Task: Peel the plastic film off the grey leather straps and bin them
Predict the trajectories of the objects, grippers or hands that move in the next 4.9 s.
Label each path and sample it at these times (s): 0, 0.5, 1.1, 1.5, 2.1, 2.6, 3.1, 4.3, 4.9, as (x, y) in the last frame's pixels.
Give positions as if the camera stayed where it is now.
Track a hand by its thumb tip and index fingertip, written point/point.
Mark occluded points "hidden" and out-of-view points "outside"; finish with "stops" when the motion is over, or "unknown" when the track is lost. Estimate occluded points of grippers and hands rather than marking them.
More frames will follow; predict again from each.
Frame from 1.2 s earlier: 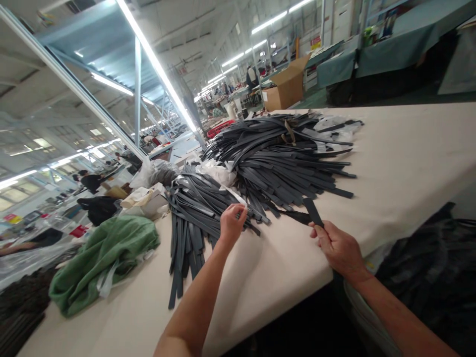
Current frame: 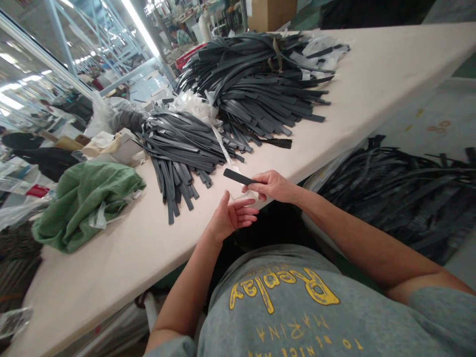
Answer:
grey leather strap: (242, 179) (254, 176) (251, 183) (258, 175) (296, 207) (292, 210) (285, 226) (215, 284) (212, 263)
clear plastic film sleeve: (237, 193) (255, 195) (257, 193) (263, 191) (246, 180) (249, 183) (239, 186) (159, 307) (196, 266)
left hand: (229, 189)/(253, 202) (240, 201)/(244, 198) (269, 209)/(265, 211) (277, 206)/(276, 207) (272, 179)/(268, 184) (274, 188)/(269, 193) (269, 205)/(268, 208) (200, 295)/(200, 300) (211, 264)/(212, 266)
right hand: (247, 188)/(243, 191) (259, 185)/(253, 189) (259, 190)/(254, 194) (265, 183)/(259, 187) (302, 216)/(295, 225) (295, 216)/(290, 224) (295, 239)/(296, 251) (226, 272)/(230, 277) (217, 263)/(207, 259)

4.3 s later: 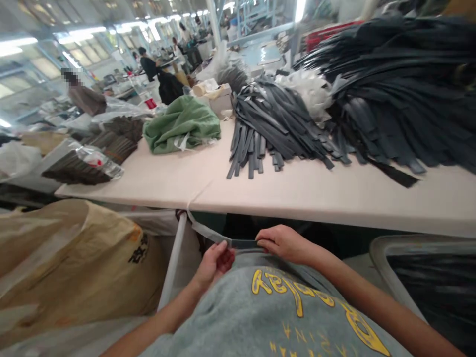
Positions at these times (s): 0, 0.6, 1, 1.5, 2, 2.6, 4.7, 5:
grey leather strap: (244, 244) (251, 229) (241, 229) (231, 229) (242, 225) (275, 236) (286, 247) (275, 261)
clear plastic film sleeve: (199, 226) (234, 221) (211, 221) (219, 227) (227, 227) (252, 228) (263, 241) (258, 250)
left hand: (228, 242)/(226, 245) (246, 228)/(247, 231) (229, 226)/(228, 225) (236, 229)/(237, 229) (241, 230)/(241, 231) (236, 226)/(235, 226) (193, 215)/(199, 211) (259, 219)/(265, 223)
right hand: (260, 244)/(259, 250) (259, 231)/(249, 223) (253, 231)/(244, 222) (238, 231)/(230, 221) (248, 231)/(240, 222) (289, 247)/(278, 244) (343, 236)/(334, 239) (308, 197)/(296, 199)

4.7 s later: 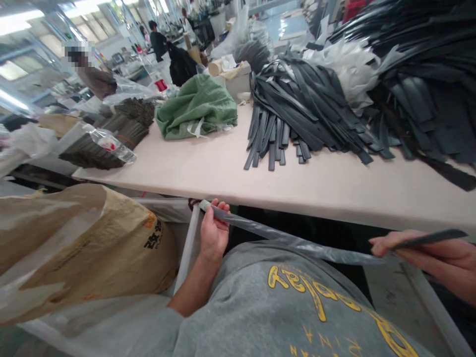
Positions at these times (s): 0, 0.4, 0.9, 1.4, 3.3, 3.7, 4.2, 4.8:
grey leather strap: (320, 251) (308, 265) (338, 257) (365, 235) hidden hidden hidden hidden
clear plastic film sleeve: (290, 241) (287, 252) (329, 251) (362, 245) hidden hidden hidden hidden
clear plastic film sleeve: hidden hidden hidden hidden hidden (365, 81) (359, 110) (420, 174)
left hand: (210, 206)/(215, 203) (287, 218)/(291, 221) (317, 226)/(315, 234) (376, 212)/(366, 216) unknown
right hand: (399, 246)/(383, 247) (359, 198)/(338, 199) outside/(433, 155) (403, 197)/(364, 187) (459, 132)/(446, 125) (363, 88)/(369, 86) (360, 120)/(362, 130) (416, 205)/(399, 199)

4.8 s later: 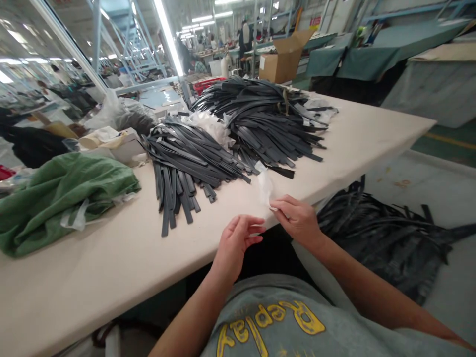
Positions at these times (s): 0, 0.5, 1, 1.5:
clear plastic film sleeve: (265, 188) (260, 222) (242, 230) (242, 220)
left hand: (247, 221)/(257, 228) (253, 212)/(250, 214) (204, 216)/(210, 216) (238, 261)/(237, 259)
right hand: (274, 208)/(266, 208) (280, 250)/(274, 254) (276, 242)/(275, 247) (251, 187)/(253, 192)

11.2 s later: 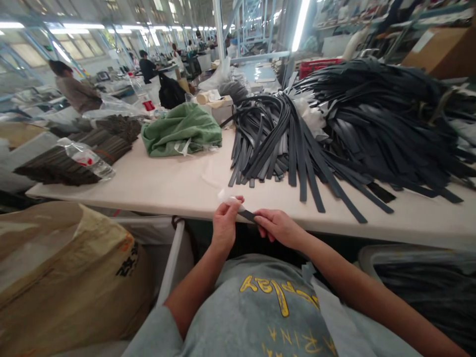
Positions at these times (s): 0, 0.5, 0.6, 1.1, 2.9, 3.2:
clear plastic film sleeve: (222, 192) (223, 192) (223, 195) (229, 203) (233, 207) (234, 203)
grey leather strap: (251, 217) (252, 216) (251, 215) (255, 222) (262, 226) (260, 221)
left hand: (236, 201)/(236, 201) (235, 202)/(237, 204) (240, 205)/(241, 207) (247, 218)/(250, 219) (278, 234)/(279, 234) (276, 229)/(279, 236)
right hand: (252, 220)/(251, 225) (256, 220)/(260, 231) (255, 219)/(257, 228) (268, 229)/(260, 217) (299, 251)/(289, 237) (283, 249)/(275, 234)

